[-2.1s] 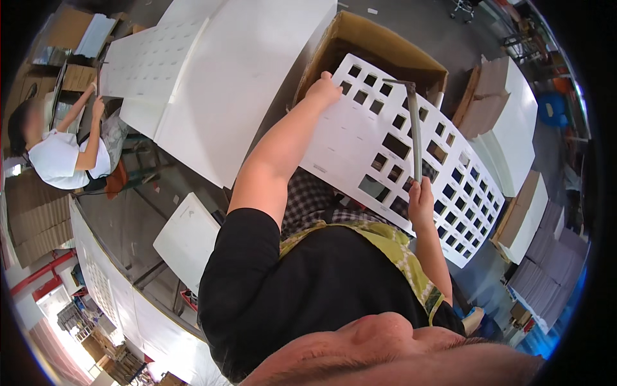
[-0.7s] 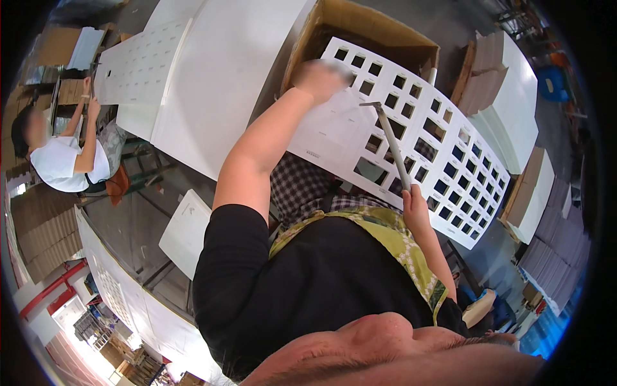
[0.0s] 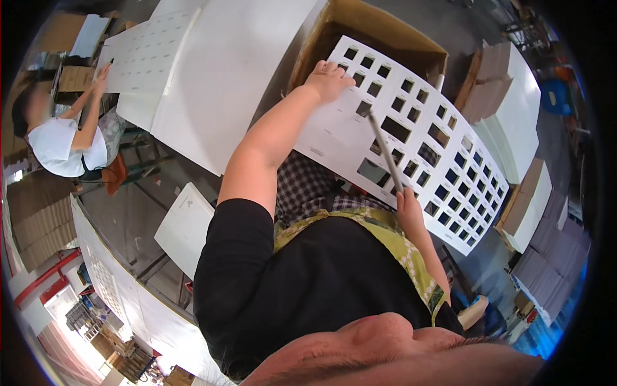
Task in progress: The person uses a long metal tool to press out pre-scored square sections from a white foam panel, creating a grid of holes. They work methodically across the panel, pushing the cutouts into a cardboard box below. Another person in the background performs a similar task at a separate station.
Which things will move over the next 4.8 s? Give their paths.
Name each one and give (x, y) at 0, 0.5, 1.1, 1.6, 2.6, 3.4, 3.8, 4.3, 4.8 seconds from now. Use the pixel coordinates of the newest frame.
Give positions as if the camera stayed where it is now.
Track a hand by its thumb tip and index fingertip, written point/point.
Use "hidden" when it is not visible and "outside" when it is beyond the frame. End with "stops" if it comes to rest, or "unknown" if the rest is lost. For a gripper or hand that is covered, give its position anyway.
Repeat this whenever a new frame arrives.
white perforated foam panel: (410, 143) (410, 141) (409, 142) (411, 142) (410, 140) (419, 136) stops
long metal pick hammer: (387, 154) (383, 139) (405, 137) (400, 133) (393, 116) (399, 148) (400, 145) (414, 151) (389, 135)
left hand: (341, 84)/(351, 83) (322, 73)/(313, 63) (321, 78)/(314, 83) (321, 77)/(315, 81) (322, 77)/(315, 79) (344, 60)/(334, 57) (326, 70)/(318, 77) stops
right hand: (403, 194)/(404, 193) (396, 180)/(399, 181) (401, 182)/(402, 180) (400, 178)/(399, 175) (391, 166)/(393, 165) (407, 192)/(408, 191) (408, 193)/(410, 191) (406, 192)/(408, 192) (397, 179)/(400, 179)

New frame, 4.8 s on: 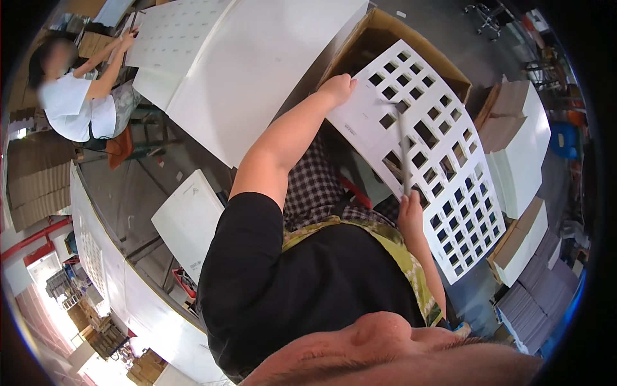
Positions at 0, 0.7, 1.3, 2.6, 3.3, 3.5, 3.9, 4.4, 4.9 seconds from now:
long metal pick hammer: (405, 154) (402, 134) (418, 148) stops
left hand: (355, 81)/(346, 86) (354, 80)/(347, 86) (353, 79)/(345, 84) (351, 81)/(347, 83) (352, 93)/(348, 81) (352, 91)/(348, 80) (355, 90)/(350, 75) stops
right hand: (406, 199)/(409, 199) (406, 182)/(406, 180) (413, 196)/(412, 195) (413, 187)/(410, 189) stops

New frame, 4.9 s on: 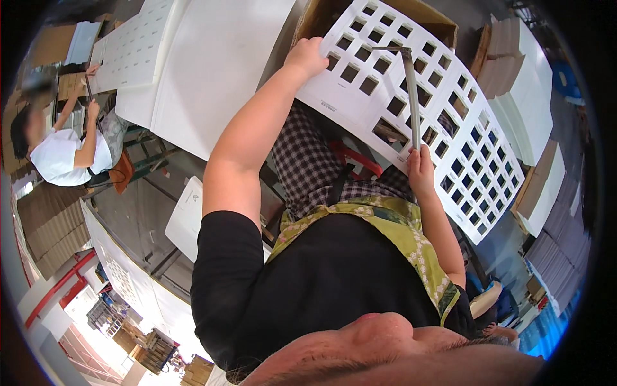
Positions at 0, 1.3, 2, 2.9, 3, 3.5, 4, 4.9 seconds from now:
white perforated foam panel: (430, 116) (437, 105) (430, 103) (428, 101) (430, 102) (430, 99) (430, 101) (438, 107)
long metal pick hammer: (414, 100) (489, 59) (473, 47) (396, 85) (386, 93) (384, 96) (415, 89) (466, 128)
left hand: (326, 59)/(320, 41) (317, 61)/(314, 54) (324, 46)/(321, 43) (318, 67)/(316, 63) (318, 65)/(317, 61) (319, 64)/(318, 60) (319, 61)/(317, 58) (316, 55)/(322, 57)
right hand: (413, 151)/(410, 152) (474, 86)/(477, 91) (466, 71)/(472, 73) (424, 127)/(429, 129) (412, 135)/(418, 136) (408, 140)/(413, 135) (411, 138)/(416, 135) (454, 170)/(453, 170)

